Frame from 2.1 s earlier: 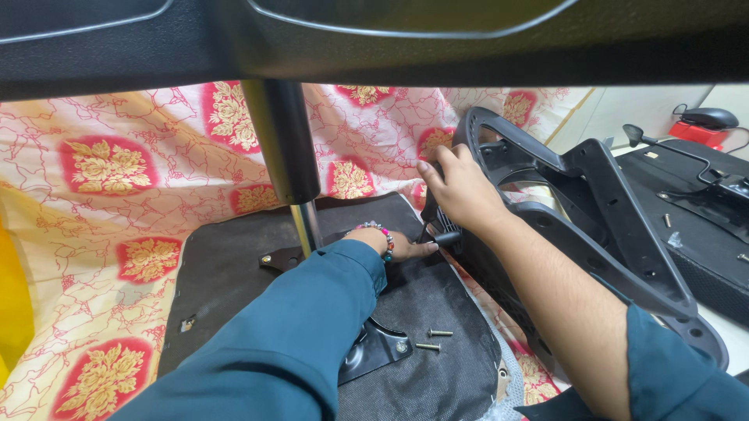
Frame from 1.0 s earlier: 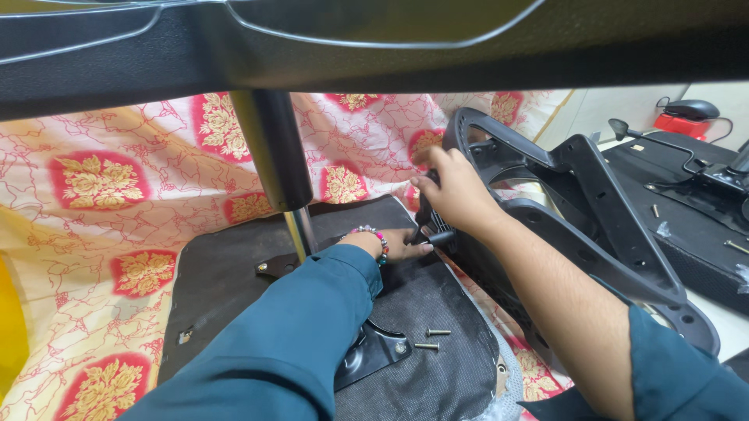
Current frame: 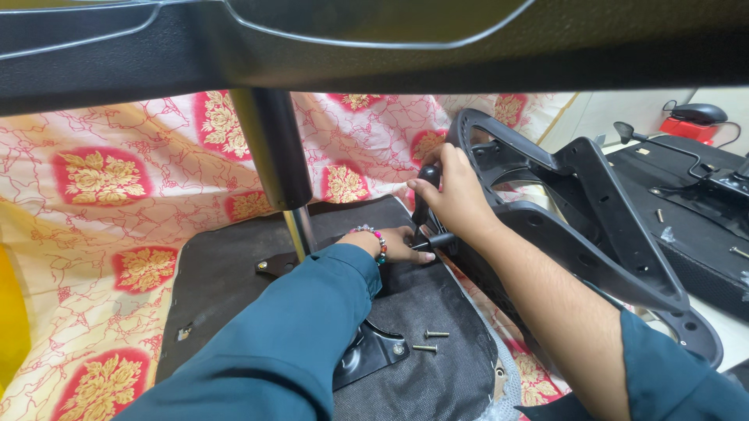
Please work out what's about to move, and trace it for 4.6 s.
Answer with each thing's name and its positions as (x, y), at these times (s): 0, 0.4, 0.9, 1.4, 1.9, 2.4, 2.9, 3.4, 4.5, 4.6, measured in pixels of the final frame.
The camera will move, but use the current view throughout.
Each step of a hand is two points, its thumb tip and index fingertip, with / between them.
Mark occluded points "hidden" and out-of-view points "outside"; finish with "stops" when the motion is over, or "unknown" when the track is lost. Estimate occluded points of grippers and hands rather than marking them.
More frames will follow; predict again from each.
right hand: (412, 184)/(432, 161) (418, 180)/(413, 168) (428, 178)/(435, 163) (414, 197)/(412, 187) (417, 182)/(424, 175) (413, 185)/(415, 170) (418, 169)/(420, 168) (408, 190)/(420, 159) (411, 178)/(420, 166) (413, 184)/(421, 168)

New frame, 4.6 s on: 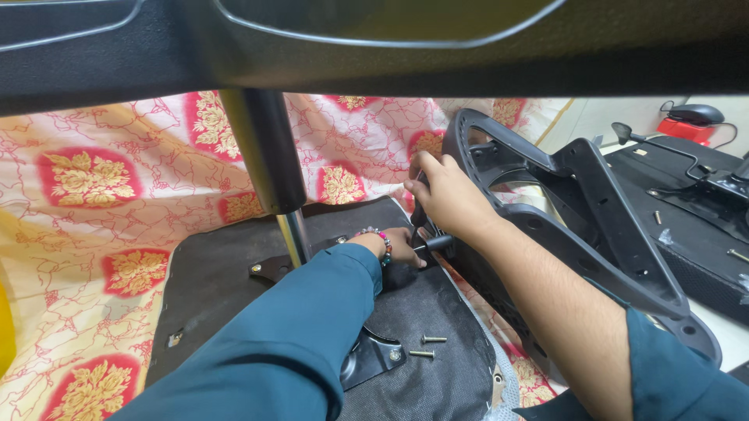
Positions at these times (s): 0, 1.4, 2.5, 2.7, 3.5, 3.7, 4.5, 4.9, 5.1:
black-handled screwdriver: (419, 210) (417, 207) (424, 195) (421, 202) (417, 196) (412, 201) (415, 193) (411, 194) (407, 195)
left hand: (424, 266)/(408, 250) (420, 269)/(402, 268) (420, 271)/(408, 273) (417, 273)/(406, 273) unknown
right hand: (409, 186)/(417, 170) (410, 172)/(427, 166) (416, 208)/(417, 206) (407, 200)/(404, 205) (405, 205)/(404, 207) (394, 200)/(398, 212) (407, 196)/(409, 198) (413, 196)/(401, 206) (409, 196)/(399, 208)

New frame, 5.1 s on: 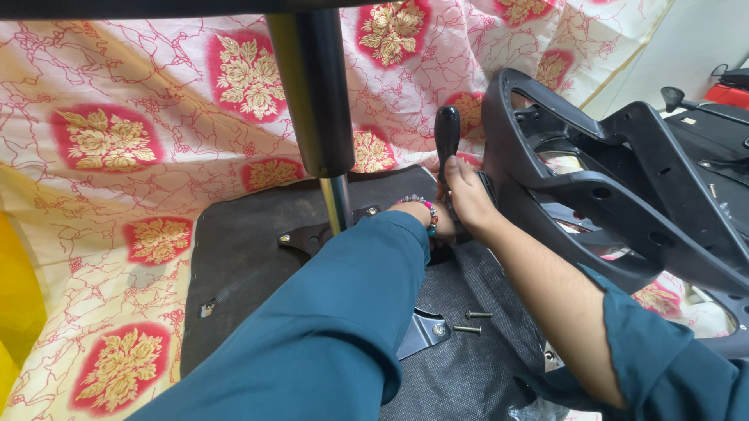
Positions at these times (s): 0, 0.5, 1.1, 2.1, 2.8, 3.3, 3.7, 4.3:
black-handled screwdriver: (446, 158) (453, 155) (456, 155) (448, 154) (453, 154) (450, 154) (460, 152) (458, 150)
right hand: (450, 159)/(436, 172) (448, 162)/(448, 166) (448, 159)/(454, 163) (457, 152)/(438, 170) (460, 151)/(440, 168) (454, 155)/(441, 169) (455, 152)/(456, 160) (449, 153)/(449, 163)

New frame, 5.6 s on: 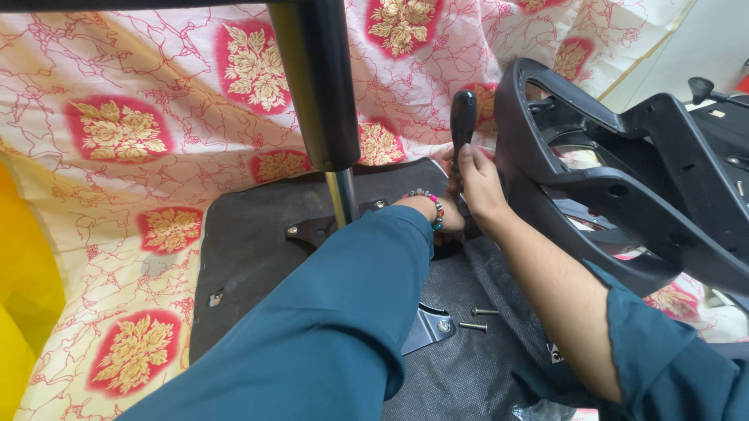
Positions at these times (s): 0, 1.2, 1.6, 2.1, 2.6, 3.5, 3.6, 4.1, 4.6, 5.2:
right hand: (464, 147)/(447, 162) (462, 147)/(450, 158) (459, 145)/(459, 156) (464, 142)/(446, 160) (447, 154)/(462, 153) (453, 151)/(445, 158) (453, 152)/(446, 159) (450, 153)/(460, 154) (453, 149)/(442, 158) (454, 153)/(448, 160)

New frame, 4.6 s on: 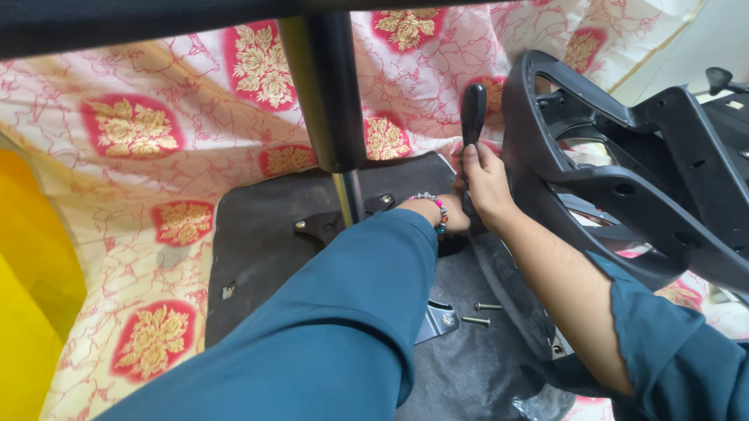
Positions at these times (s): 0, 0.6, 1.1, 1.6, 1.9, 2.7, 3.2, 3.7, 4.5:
left hand: (466, 228)/(455, 203) (472, 238)/(460, 214) (467, 239)/(457, 219) (467, 236)/(458, 214) (466, 237)/(459, 223) stops
right hand: (467, 145)/(455, 154) (468, 149)/(461, 156) (473, 146)/(468, 154) (478, 141)/(475, 151) (488, 139)/(466, 148) (477, 143)/(468, 152) (471, 141)/(464, 151) (482, 136)/(464, 151) (480, 135)/(465, 151)

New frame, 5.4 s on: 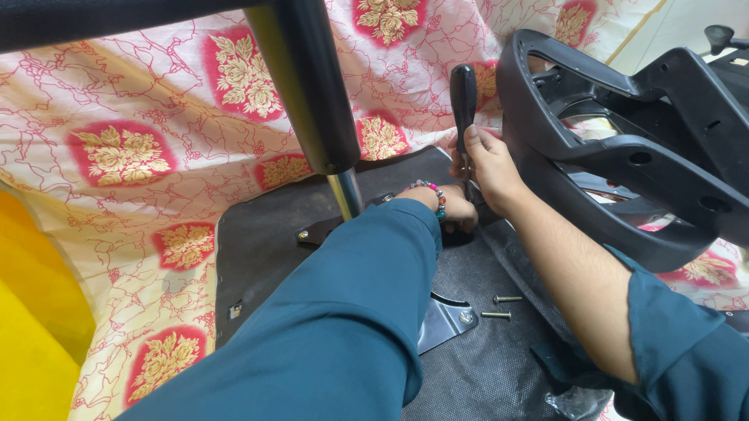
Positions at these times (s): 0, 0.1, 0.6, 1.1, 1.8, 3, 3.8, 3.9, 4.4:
right hand: (471, 127)/(455, 144) (475, 125)/(451, 146) (476, 124)/(452, 144) (452, 134)/(451, 144) (455, 132)/(452, 136) (469, 128)/(446, 148) (464, 124)/(451, 143) stops

